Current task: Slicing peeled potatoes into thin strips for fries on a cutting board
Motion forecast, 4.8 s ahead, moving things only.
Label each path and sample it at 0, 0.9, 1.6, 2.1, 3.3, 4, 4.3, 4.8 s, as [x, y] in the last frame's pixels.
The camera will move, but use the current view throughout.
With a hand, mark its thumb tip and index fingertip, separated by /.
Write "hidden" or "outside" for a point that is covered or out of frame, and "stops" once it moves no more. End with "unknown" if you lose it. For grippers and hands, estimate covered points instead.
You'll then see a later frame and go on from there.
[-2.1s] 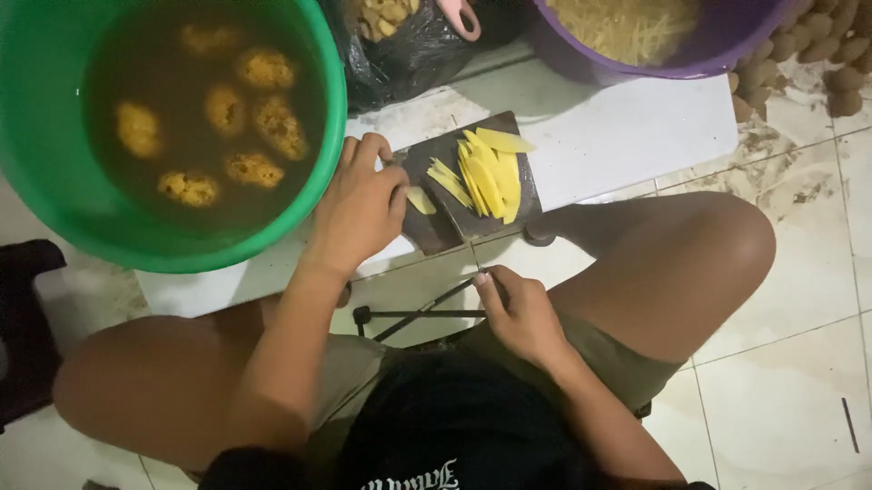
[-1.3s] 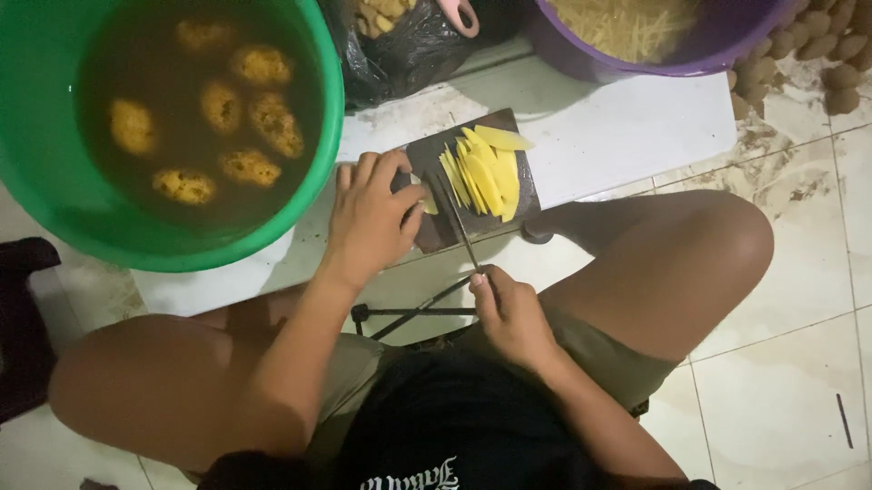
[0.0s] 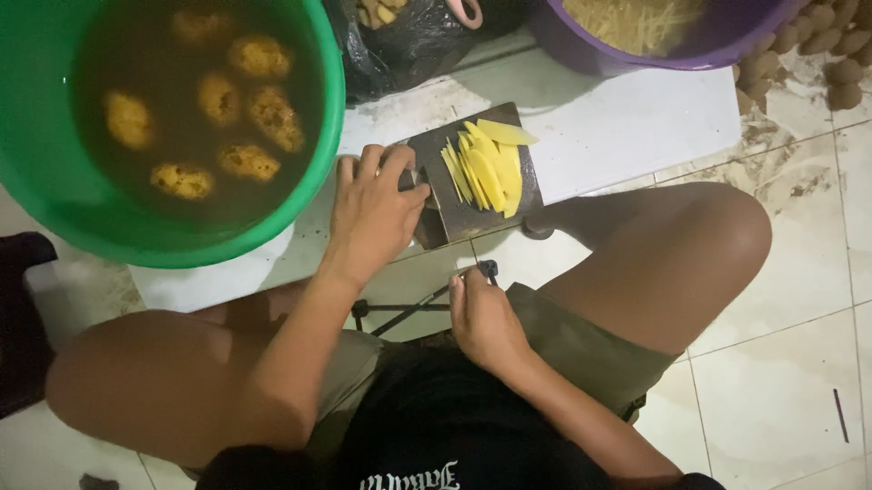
kitchen knife with dark handle: [448, 245] [470, 248] [463, 242] [462, 254] [469, 242] [459, 254] [457, 251] [467, 244]
left hand: [416, 200]/[423, 195] [416, 214]/[420, 197] [427, 217]/[429, 208] [427, 216]/[429, 207] [433, 211]/[433, 206] stops
right hand: [459, 276]/[460, 297] [475, 301]/[479, 282] [484, 308]/[473, 260] [474, 307]/[484, 269] [478, 299]/[492, 274] [472, 308]/[485, 279] [469, 301]/[483, 275] [479, 303]/[490, 276]

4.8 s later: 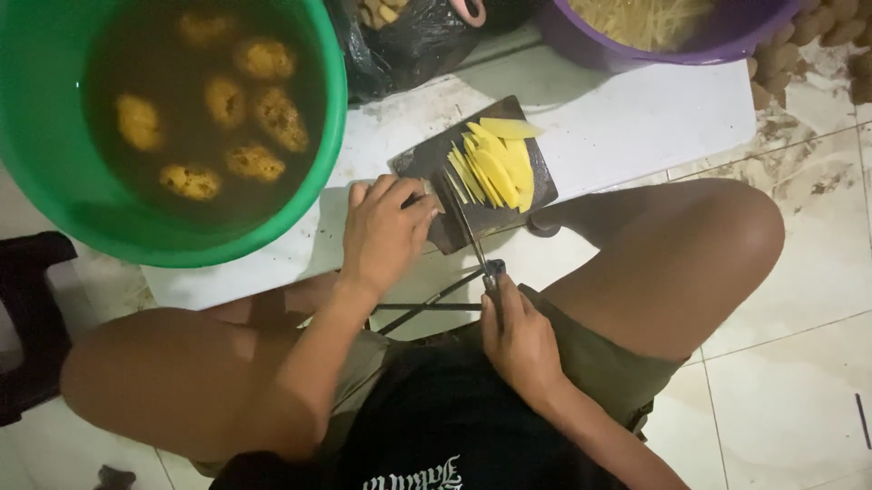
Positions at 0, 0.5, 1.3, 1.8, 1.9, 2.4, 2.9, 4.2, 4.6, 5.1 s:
left hand: [436, 207]/[434, 205] [435, 202]/[435, 200] [439, 205]/[436, 202] [430, 207]/[434, 201] [432, 207]/[436, 203] [433, 205]/[434, 201] [433, 208]/[433, 203] [439, 201]/[441, 196] stops

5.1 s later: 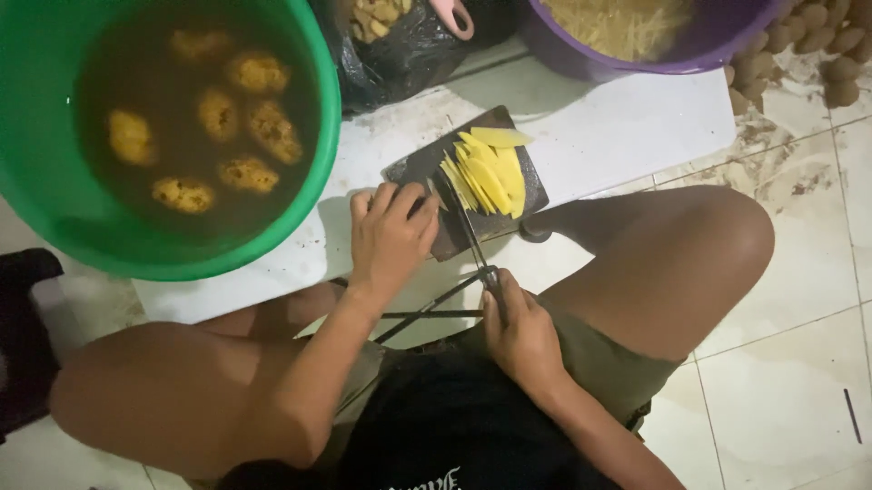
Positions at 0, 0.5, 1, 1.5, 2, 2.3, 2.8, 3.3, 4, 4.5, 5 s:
left hand: [435, 202]/[436, 199] [435, 205]/[436, 199] [433, 201]/[436, 196] [433, 203]/[435, 198] [435, 202]/[436, 198] [434, 204]/[434, 201] [433, 204]/[434, 200] [432, 201]/[434, 196] [434, 202]/[435, 198] [464, 231]/[447, 196] [457, 214]/[451, 165]

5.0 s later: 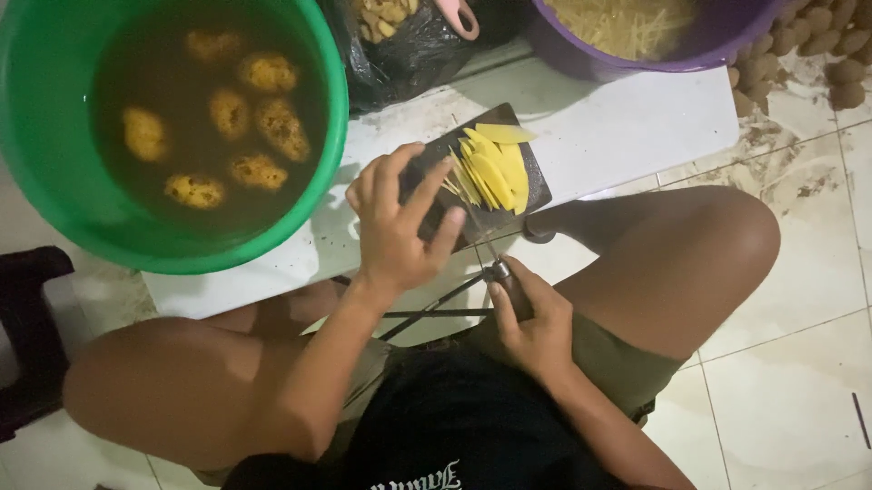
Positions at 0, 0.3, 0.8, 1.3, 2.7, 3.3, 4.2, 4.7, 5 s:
kitchen knife with dark handle: [486, 241] [515, 215] [524, 212] [527, 212] [483, 224] [476, 230] [462, 245] stops
yellow potato slice: hidden hidden [477, 169] [463, 170] [423, 173] [435, 205] stops
left hand: [462, 210]/[457, 162] [457, 189]/[474, 182] [472, 189]/[486, 189] [474, 187]/[477, 189] [413, 178]/[409, 173] [424, 206]/[416, 187] [432, 209]/[429, 206] [419, 211]/[424, 203] [419, 212]/[428, 200]
right hand: [492, 287]/[500, 255] [516, 279]/[522, 251] [521, 275]/[526, 247] [524, 275]/[527, 248] [498, 284]/[502, 258] [493, 285]/[497, 259] [476, 292]/[480, 265] stops

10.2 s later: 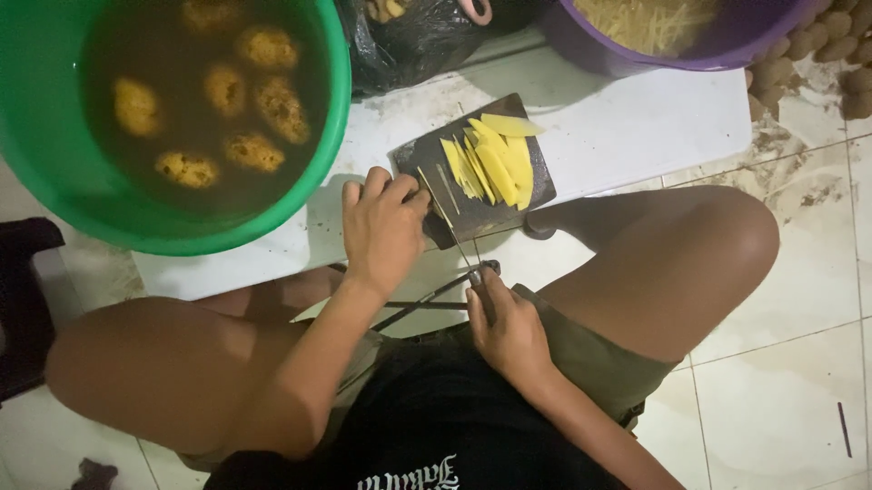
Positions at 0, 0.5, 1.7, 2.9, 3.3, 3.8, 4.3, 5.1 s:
kitchen knife with dark handle: [458, 245] [463, 245] [478, 238] [480, 236] [456, 244] stops
yellow potato slice: [431, 197] [433, 195] [449, 175] [428, 198] stops
left hand: [421, 206]/[426, 196] [424, 201]/[429, 194] [476, 237]/[455, 183] [424, 207]/[423, 194] stops
right hand: [471, 294]/[479, 269] [478, 298]/[484, 276] [486, 286]/[494, 253] [490, 289]/[492, 260] [472, 293]/[477, 266] stops

